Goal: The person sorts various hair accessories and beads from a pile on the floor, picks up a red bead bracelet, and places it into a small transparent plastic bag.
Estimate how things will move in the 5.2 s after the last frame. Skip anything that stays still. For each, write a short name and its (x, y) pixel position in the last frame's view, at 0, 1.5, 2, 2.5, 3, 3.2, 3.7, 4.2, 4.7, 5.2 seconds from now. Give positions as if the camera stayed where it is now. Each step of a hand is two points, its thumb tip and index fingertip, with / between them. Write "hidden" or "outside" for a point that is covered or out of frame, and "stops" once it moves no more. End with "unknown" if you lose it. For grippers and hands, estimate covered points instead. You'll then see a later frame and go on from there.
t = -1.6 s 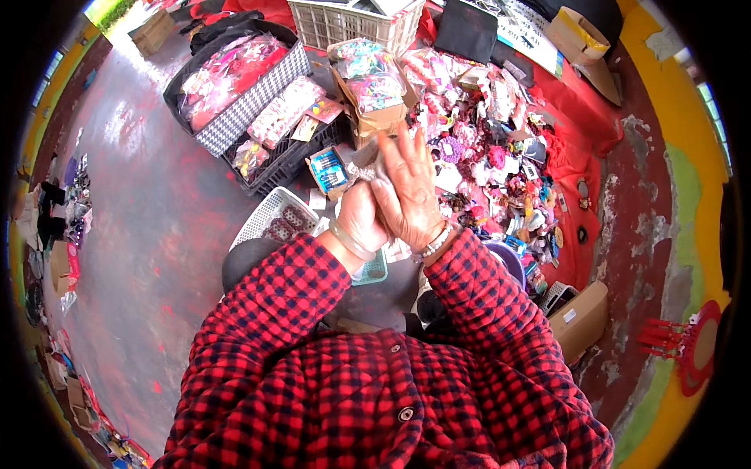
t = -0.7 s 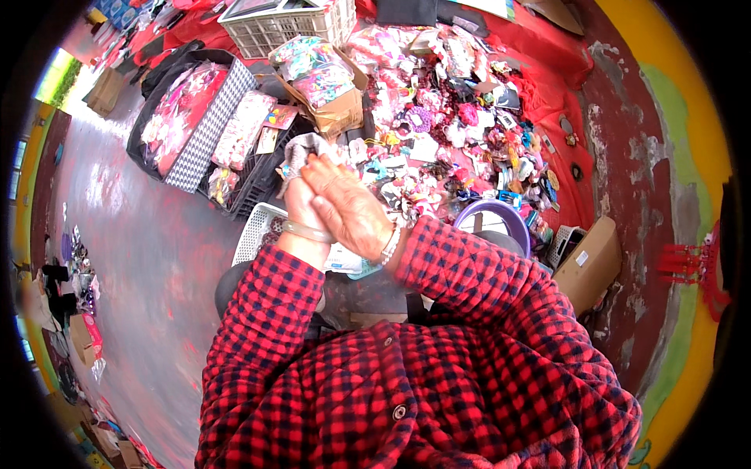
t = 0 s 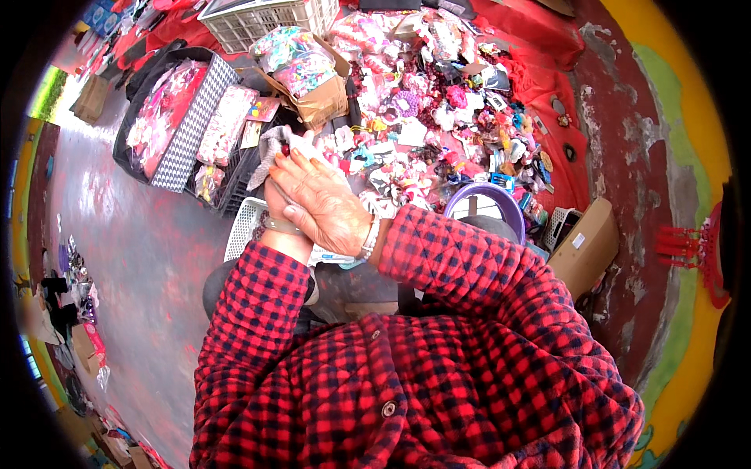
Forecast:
gray-brown cloth: (275, 147) (310, 162) (321, 163) (345, 134) (407, 108) (527, 143) (546, 310) (502, 302) hidden hidden
red bead bracelet: hidden hidden (329, 164) (323, 179) (358, 229) (363, 232) (335, 228) (307, 213) (225, 208) (222, 210)
stack of clear plastic bags: (330, 254) (330, 254) (330, 254) (330, 254) (330, 254) (330, 254) (330, 254) (330, 254) (330, 254) (310, 248)
left hand: (278, 157)/(303, 134) (309, 150)/(333, 129) (311, 146)/(335, 129) (305, 155)/(323, 135) (358, 191)/(376, 212) (360, 197)/(362, 210) (338, 220)/(341, 212) (300, 192)/(301, 188) (201, 188)/(208, 174) (197, 200)/(198, 185)
right hand: (290, 206)/(278, 167) (323, 148)/(320, 116) (342, 114)/(327, 105) (392, 76)/(346, 78) (481, 54)/(448, 42) (568, 126)/(558, 110) (577, 292)/(563, 284) (538, 292)/(529, 297) (414, 213)/(406, 196) (316, 253)/(311, 248)

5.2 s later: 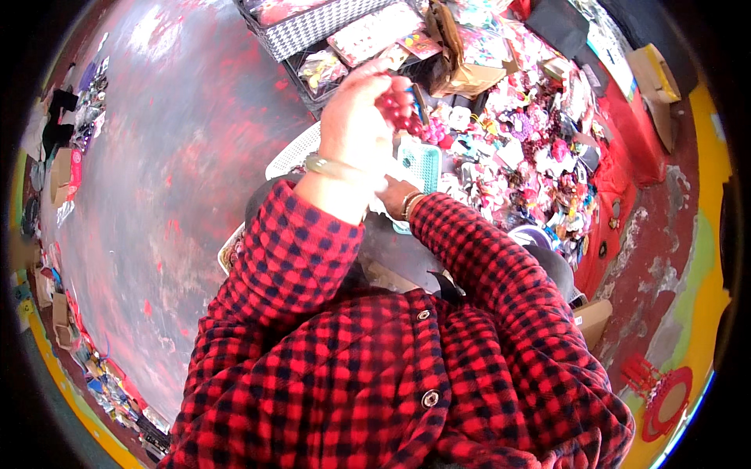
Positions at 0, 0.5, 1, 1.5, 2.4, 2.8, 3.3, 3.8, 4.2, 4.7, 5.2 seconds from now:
red bead bracelet: (400, 110) (395, 103) (412, 108) (418, 108) (417, 111) (421, 113) (420, 112) (423, 114) (422, 113) (419, 113) (414, 117)
small transparent plastic bag: hidden hidden hidden hidden hidden hidden hidden hidden hidden (393, 180) (477, 111)
stack of clear plastic bags: (385, 188) (390, 197) (399, 195) (398, 197) (402, 197) (399, 198) (396, 196) (395, 195) (396, 196) (402, 196) (412, 201)
left hand: (380, 79)/(389, 65) (375, 79)/(385, 63) (390, 85)/(401, 70) (395, 86)/(406, 72) (399, 89)/(408, 76) (399, 90)/(410, 77) (401, 90)/(411, 76) (404, 90)/(413, 78) (405, 90)/(414, 77) (404, 88)/(411, 74) (415, 89)/(424, 84)
right hand: (387, 202)/(383, 194) (397, 194)/(398, 195) (396, 197)/(395, 194) (398, 198)/(396, 195) (400, 200)/(400, 199) (400, 202)/(402, 199) (400, 200)/(402, 199) (396, 199)/(397, 197) (394, 198)/(396, 197) (408, 169)/(404, 167) (508, 133)/(502, 131)

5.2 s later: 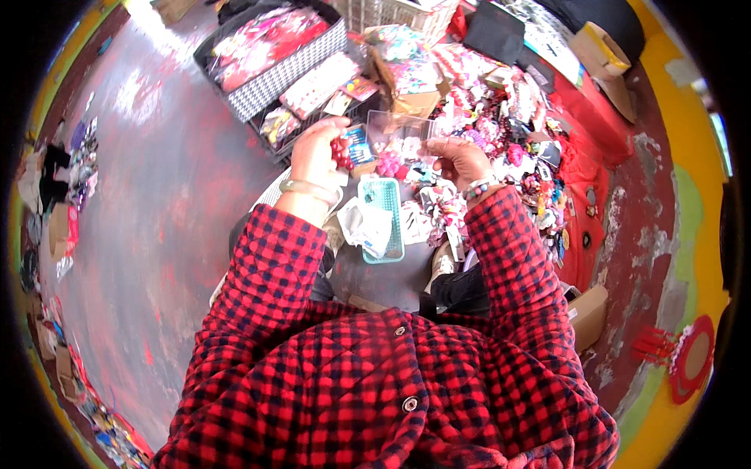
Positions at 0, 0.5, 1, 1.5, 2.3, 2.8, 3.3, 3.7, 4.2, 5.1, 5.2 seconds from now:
red bead bracelet: (341, 151) (400, 162) (458, 176) (502, 158) hidden hidden hidden hidden hidden (455, 162) (454, 161)
small transparent plastic bag: (399, 134) (418, 140) (439, 148) (420, 129) (427, 138) (430, 142) (430, 142) (431, 143) (421, 142) (432, 155) (432, 154)
left hand: (337, 128)/(344, 122) (413, 140)/(427, 144) (427, 128)/(457, 140) (402, 122)/(420, 127) (425, 144)/(430, 145) (429, 148)/(434, 150) (428, 159)/(432, 159) (427, 159)/(429, 160) (423, 161)/(428, 160) (418, 171)/(422, 174) (415, 171)/(417, 175)
right hand: (430, 145)/(426, 145) (432, 164)/(431, 154) (479, 135)/(454, 137) (505, 137)/(507, 131) (442, 156)/(444, 141) (444, 161)/(444, 156) (442, 165)/(446, 167) (439, 165)/(445, 167) (441, 164)/(442, 163) (451, 155)/(457, 156) (450, 156)/(454, 157)

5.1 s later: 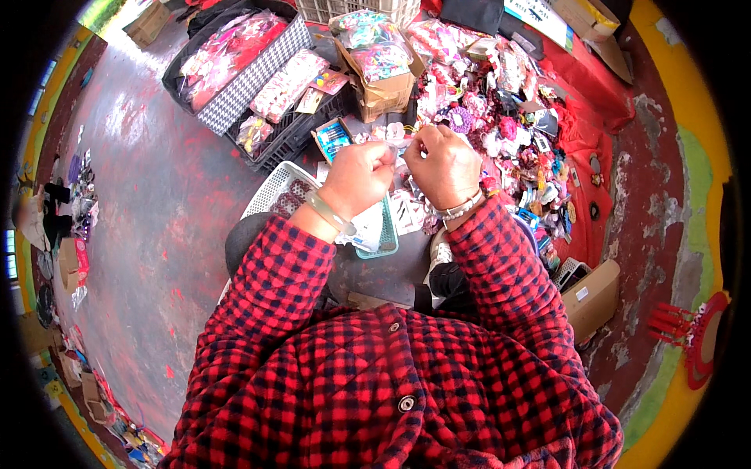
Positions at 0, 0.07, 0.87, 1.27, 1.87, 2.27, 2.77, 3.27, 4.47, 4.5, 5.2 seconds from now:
red bead bracelet: (422, 150) (422, 149) hidden hidden hidden (436, 177) (437, 147) (409, 169) (413, 142) (411, 141) (395, 160)
small transparent plastic bag: (397, 145) (397, 144) (390, 143) (386, 143) (388, 138) (381, 148) (418, 183) (383, 190) (367, 156) (367, 155) (372, 146)
left hand: (385, 165)/(389, 168) (382, 165)/(385, 169) (377, 161)/(388, 144) (378, 156)/(377, 153) (387, 151)/(385, 150) (374, 154)/(369, 162) (413, 184)/(416, 180) (374, 188)/(377, 186) (362, 167)/(361, 163) (360, 165)/(359, 161) (366, 157)/(362, 156)
right hand: (417, 143)/(424, 143) (417, 144)/(422, 145) (401, 164)/(403, 158) (392, 157)/(405, 146) (399, 154)/(411, 159) (421, 129)/(415, 137) (457, 121)/(450, 117) (414, 174)/(401, 131) (425, 152)/(415, 128) (427, 148)/(417, 124) (405, 152)/(404, 153)

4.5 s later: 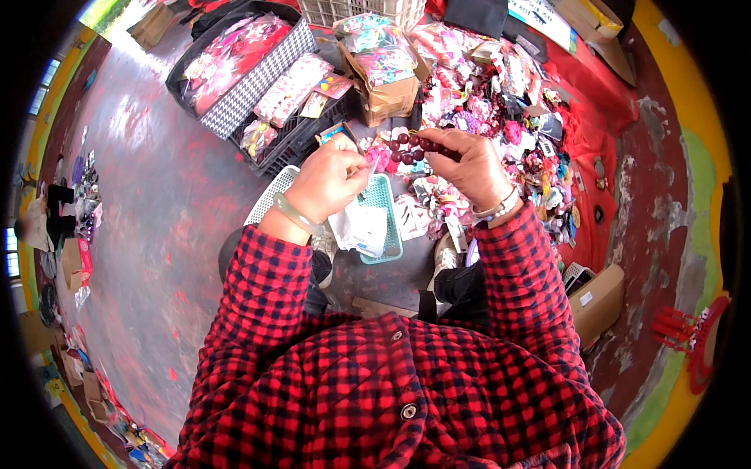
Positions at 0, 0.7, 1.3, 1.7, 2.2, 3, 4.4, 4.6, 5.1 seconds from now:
red bead bracelet: (415, 148) (400, 167) (402, 168) (409, 164) (406, 165) (407, 170) (408, 182) (407, 168) (411, 181)
small transparent plastic bag: (371, 162) (376, 152) (388, 154) (396, 159) (394, 158) (395, 162) (413, 169) (411, 161) (413, 173)
left hand: (364, 172)/(363, 168) (370, 164)/(366, 162) (383, 163)/(384, 158) (394, 167)/(391, 159) (389, 160)/(385, 156) (392, 161)/(389, 156) (410, 172)/(416, 170) (411, 168)/(413, 156) (413, 180)/(423, 163)
right hand: (432, 155)/(421, 131) (410, 159)/(408, 160) (408, 159)/(407, 160) (400, 165)/(410, 162) (413, 158)/(413, 153) (406, 159)/(404, 157) (443, 144)/(427, 139) (442, 135)/(430, 140) (436, 158)/(432, 154)

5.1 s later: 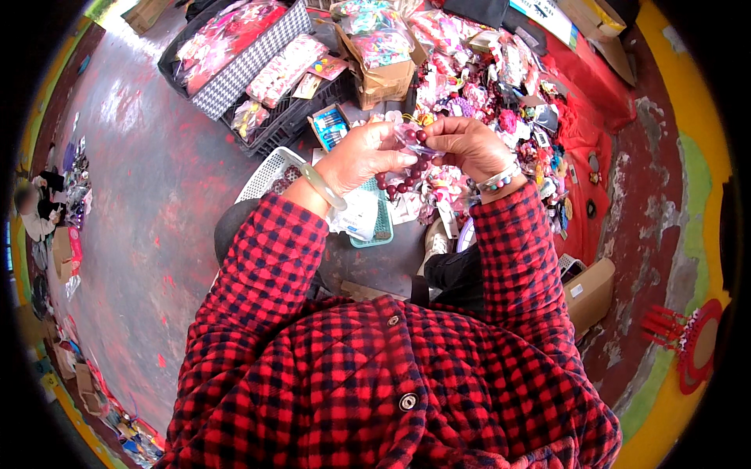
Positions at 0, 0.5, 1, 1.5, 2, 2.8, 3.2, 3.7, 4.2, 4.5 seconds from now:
red bead bracelet: (405, 162) (402, 169) (402, 181) (398, 186) (394, 193) (395, 188) (389, 173) (392, 166) (392, 148) (395, 142)
small transparent plastic bag: (407, 154) (407, 160) (407, 171) (405, 174) (399, 183) (400, 177) (393, 161) (392, 153) (390, 135) (393, 134)
left hand: (408, 160)/(417, 143) (405, 163)/(415, 149) (411, 173)/(419, 161) (411, 175)/(420, 164) (411, 186)/(421, 176) (410, 175)/(419, 165) (400, 149)/(405, 146) (384, 123)/(389, 122) (373, 112)/(383, 105) (374, 111)/(384, 112)
right hand: (432, 139)/(428, 135) (430, 143)/(422, 139) (427, 161)/(425, 152) (423, 163)/(423, 156) (412, 179)/(417, 173) (423, 172)/(425, 167) (418, 150)/(415, 157) (408, 127)/(403, 130) (405, 132)/(405, 140) (412, 132)/(405, 127)

